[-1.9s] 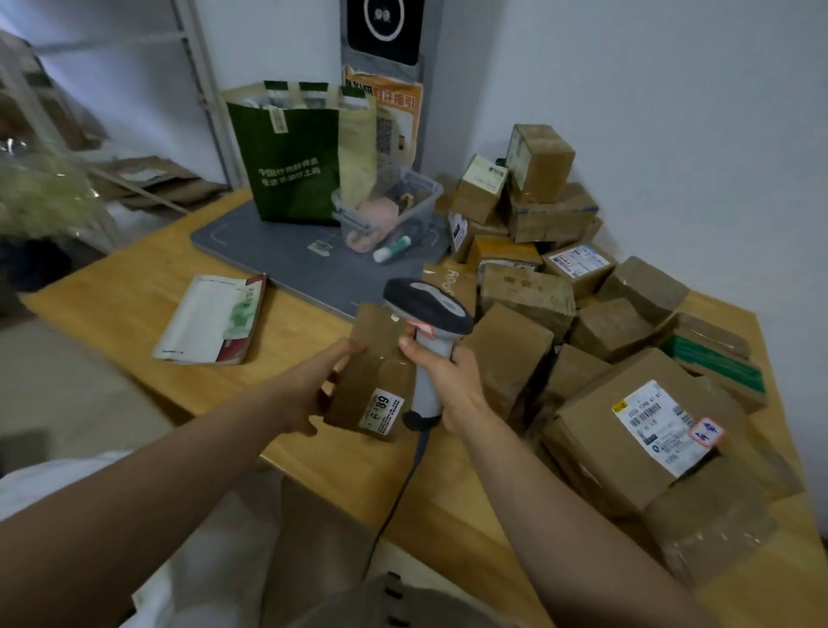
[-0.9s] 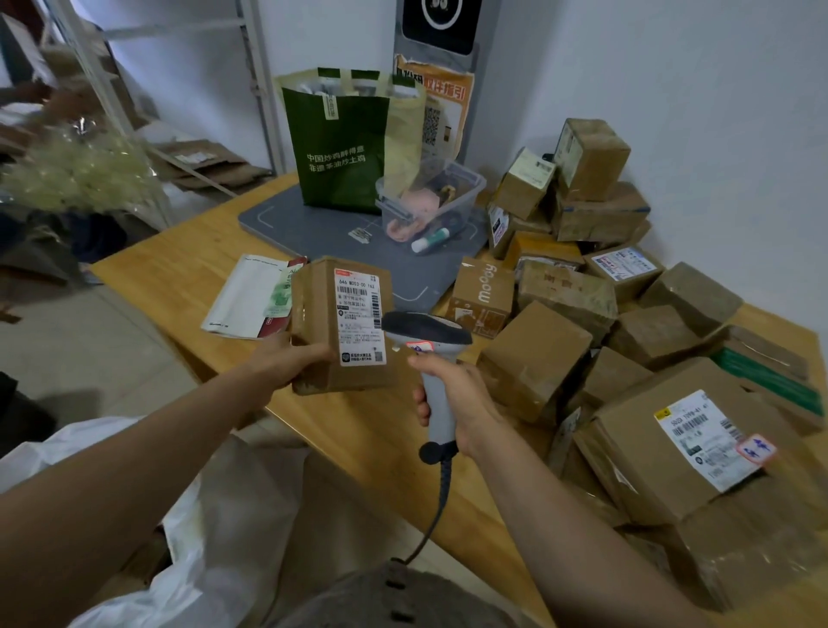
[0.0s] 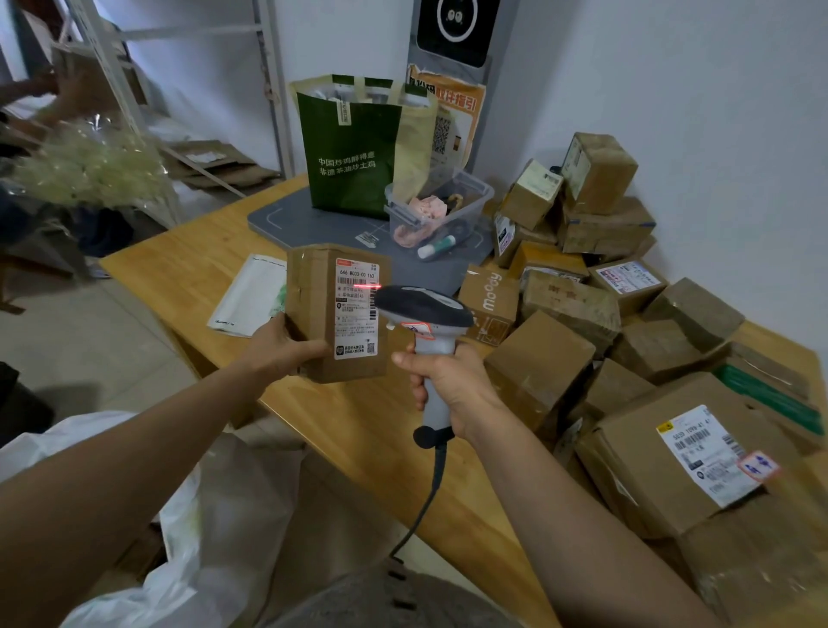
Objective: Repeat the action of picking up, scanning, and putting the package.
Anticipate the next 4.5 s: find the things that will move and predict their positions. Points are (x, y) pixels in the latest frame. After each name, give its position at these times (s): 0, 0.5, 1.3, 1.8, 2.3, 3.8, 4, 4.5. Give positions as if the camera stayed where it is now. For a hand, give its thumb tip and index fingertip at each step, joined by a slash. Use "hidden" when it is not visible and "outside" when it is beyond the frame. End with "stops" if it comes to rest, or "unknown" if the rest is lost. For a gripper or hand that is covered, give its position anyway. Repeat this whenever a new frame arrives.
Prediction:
handheld barcode scanner: (433, 350) (427, 345) (222, 405) (199, 418) (312, 375) (524, 401) (526, 402) (512, 393)
cardboard box with white shipping label: (339, 312) (333, 313) (53, 518) (50, 535) hidden hidden hidden hidden
taped cardboard box with pale label: (538, 366) (538, 366) (538, 366) (538, 366) (538, 366) (441, 383) (448, 394) (425, 353)
left hand: (335, 345)/(307, 319) (329, 345)/(300, 322) (27, 501)/(46, 528) outside/(27, 534) (254, 364)/(221, 339) (438, 357)/(406, 326) (462, 405)/(409, 338) (423, 379)/(407, 362)
right hand: (391, 360)/(405, 357) (382, 355)/(398, 358) (181, 433)/(192, 428) (163, 447)/(172, 444) (280, 389)/(286, 390) (489, 397)/(497, 403) (493, 399)/(500, 400) (479, 389)/(486, 393)

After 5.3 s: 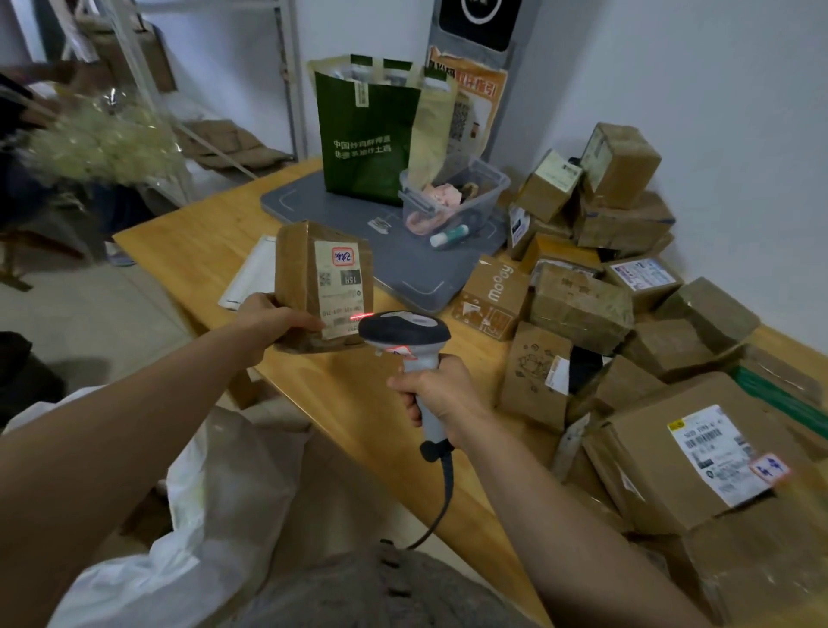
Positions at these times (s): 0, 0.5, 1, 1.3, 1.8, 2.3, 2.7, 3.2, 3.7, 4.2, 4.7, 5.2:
handheld barcode scanner: (418, 369) (400, 366) (374, 359) (296, 371) (208, 405) (267, 376) (406, 361) (549, 437) (533, 435) (527, 444) (491, 434) (454, 426)
taped cardboard box with pale label: (323, 287) (308, 286) (246, 283) (81, 368) (26, 506) hidden hidden hidden hidden hidden hidden hidden
flat cardboard box with cartoon print: (537, 375) (537, 375) (537, 375) (537, 375) (537, 375) (537, 375) (537, 375) (536, 359) (454, 402) (429, 378) (387, 352) (375, 348)
left hand: (324, 328)/(302, 311) (311, 324)/(291, 311) (251, 307)/(238, 312) (43, 361)/(57, 390) (21, 490)/(0, 517) (152, 407)/(138, 425) (350, 347)/(335, 310) (503, 420)/(509, 418) (430, 428)/(416, 419) (413, 421)/(399, 384) (350, 364)/(347, 360) (335, 373)/(329, 357)
right hand: (389, 384)/(398, 382) (370, 382)/(379, 381) (338, 374)/(354, 378) (262, 393)/(275, 391) (179, 434)/(190, 430) (238, 395)/(244, 396) (375, 360)/(381, 374) (516, 427)/(524, 441) (503, 424)/(507, 437) (495, 435)/(502, 448) (458, 440)/(469, 440) (426, 440)/(438, 439)

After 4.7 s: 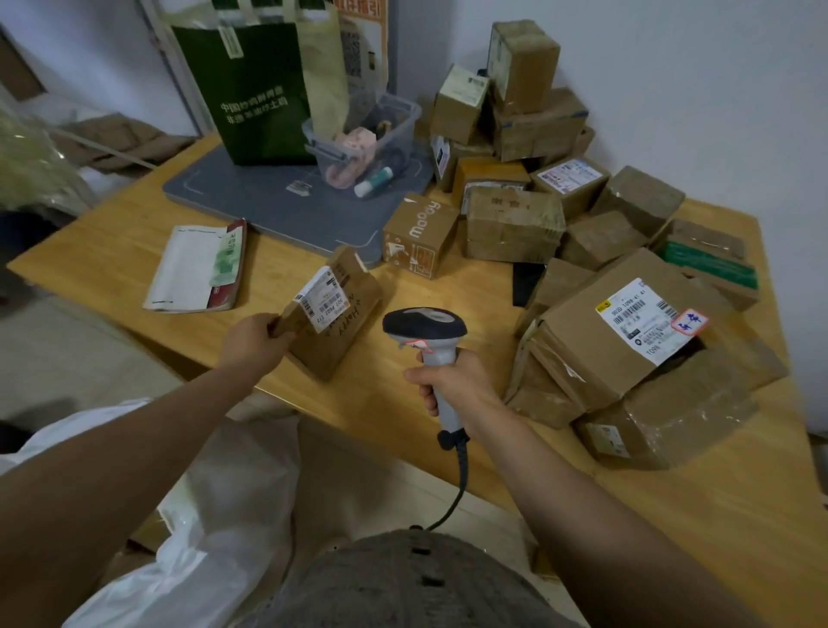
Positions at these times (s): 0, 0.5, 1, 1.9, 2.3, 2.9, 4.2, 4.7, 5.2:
handheld barcode scanner: (436, 360) (398, 362) (388, 361) (363, 357) (272, 381) (201, 414) (448, 325) (464, 337) (440, 343)
flat cardboard box with cartoon print: (331, 312) (316, 312) (310, 316) (276, 321) (31, 449) (16, 569) hidden hidden hidden
small brown Moody box: (419, 234) (419, 234) (419, 234) (419, 234) (419, 234) (419, 234) (415, 219) (422, 282) (374, 298)
left hand: (289, 332)/(287, 329) (274, 344)/(266, 331) (266, 346)/(258, 334) (234, 360)/(232, 356) outside/(10, 498) outside (442, 252)/(393, 201) (418, 307)/(396, 253) (393, 315)/(352, 267)
right hand: (406, 374)/(416, 372) (375, 383)/(385, 378) (369, 382)/(379, 379) (339, 382)/(351, 368) (252, 409)/(259, 400) (179, 444)/(189, 435) (422, 333)/(429, 340) (435, 337)/(442, 343) (409, 347)/(416, 349)

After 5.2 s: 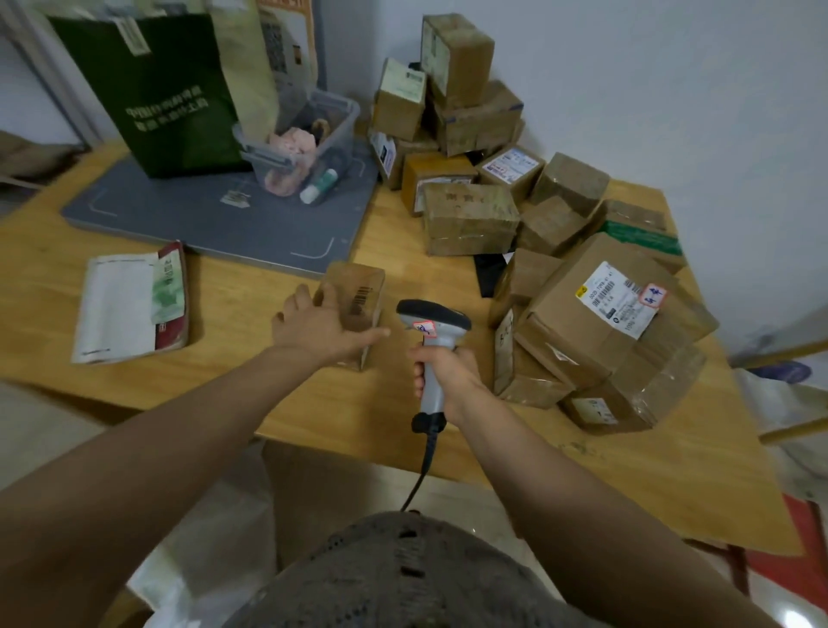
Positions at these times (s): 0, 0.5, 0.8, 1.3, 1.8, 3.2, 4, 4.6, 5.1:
handheld barcode scanner: (436, 350) (414, 352) (403, 332) (380, 335) (362, 342) (107, 519) (144, 453) (457, 307) (716, 361)
small brown Moody box: (351, 311) (314, 305) (300, 298) (271, 313) (247, 325) outside outside hidden hidden
left hand: (381, 328)/(325, 282) (310, 353)/(293, 335) (307, 350)/(278, 327) (284, 364)/(247, 337) (264, 376)/(225, 348) outside (46, 498)/(10, 488) (395, 309)/(386, 265) (620, 375)/(555, 270)
right hand: (406, 358)/(413, 360) (379, 365)/(387, 364) (366, 349)/(380, 352) (342, 350)/(364, 358) (321, 359)/(343, 368) (77, 565)/(95, 559) (116, 489)/(123, 488) (416, 313)/(421, 314) (664, 355)/(679, 360)

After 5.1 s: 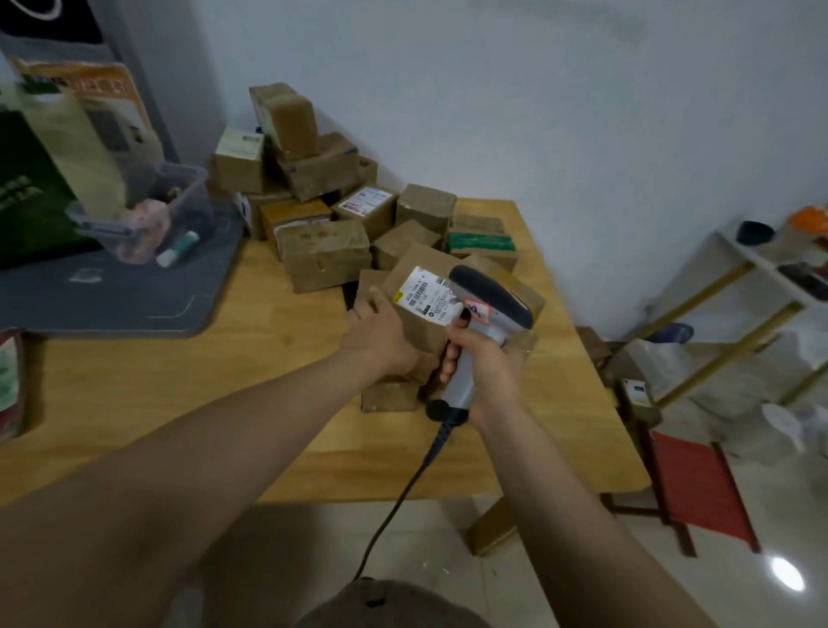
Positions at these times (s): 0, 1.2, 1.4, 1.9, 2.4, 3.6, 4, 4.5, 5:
handheld barcode scanner: (479, 331) (282, 360) (269, 363) (170, 417) outside outside outside outside outside
large cardboard box with yellow-marked label: (424, 300) (173, 324) (160, 329) outside outside outside outside outside outside
left hand: (439, 364)/(372, 284) (184, 404)/(112, 291) (173, 411)/(97, 299) (15, 494)/outside outside outside outside outside outside
right hand: (441, 336)/(450, 337) (265, 389)/(273, 390) (251, 392)/(258, 390) (146, 452)/(154, 445) outside outside outside outside outside

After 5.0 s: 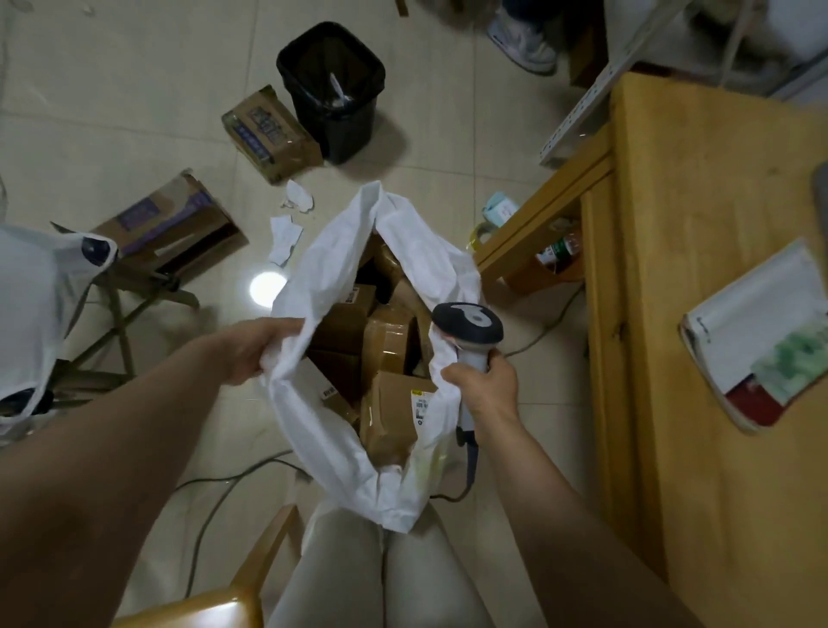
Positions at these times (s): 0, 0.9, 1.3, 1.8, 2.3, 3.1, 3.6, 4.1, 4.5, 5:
handheld barcode scanner: (470, 354) (630, 277) (599, 295) (613, 307) (596, 374) outside hidden outside outside outside
large white sack: (373, 356) (414, 354) (412, 340) (403, 361) (368, 371) outside hidden hidden hidden hidden
left hand: (304, 328)/(299, 344) (242, 188)/(235, 195) (265, 225)/(257, 246) (235, 232)/(225, 247) (194, 326)/(141, 298) outside outside outside outside outside
right hand: (443, 369)/(461, 349) (584, 310)/(606, 288) (560, 324)/(578, 307) (574, 338)/(586, 327) (561, 392)/(583, 377) outside unknown

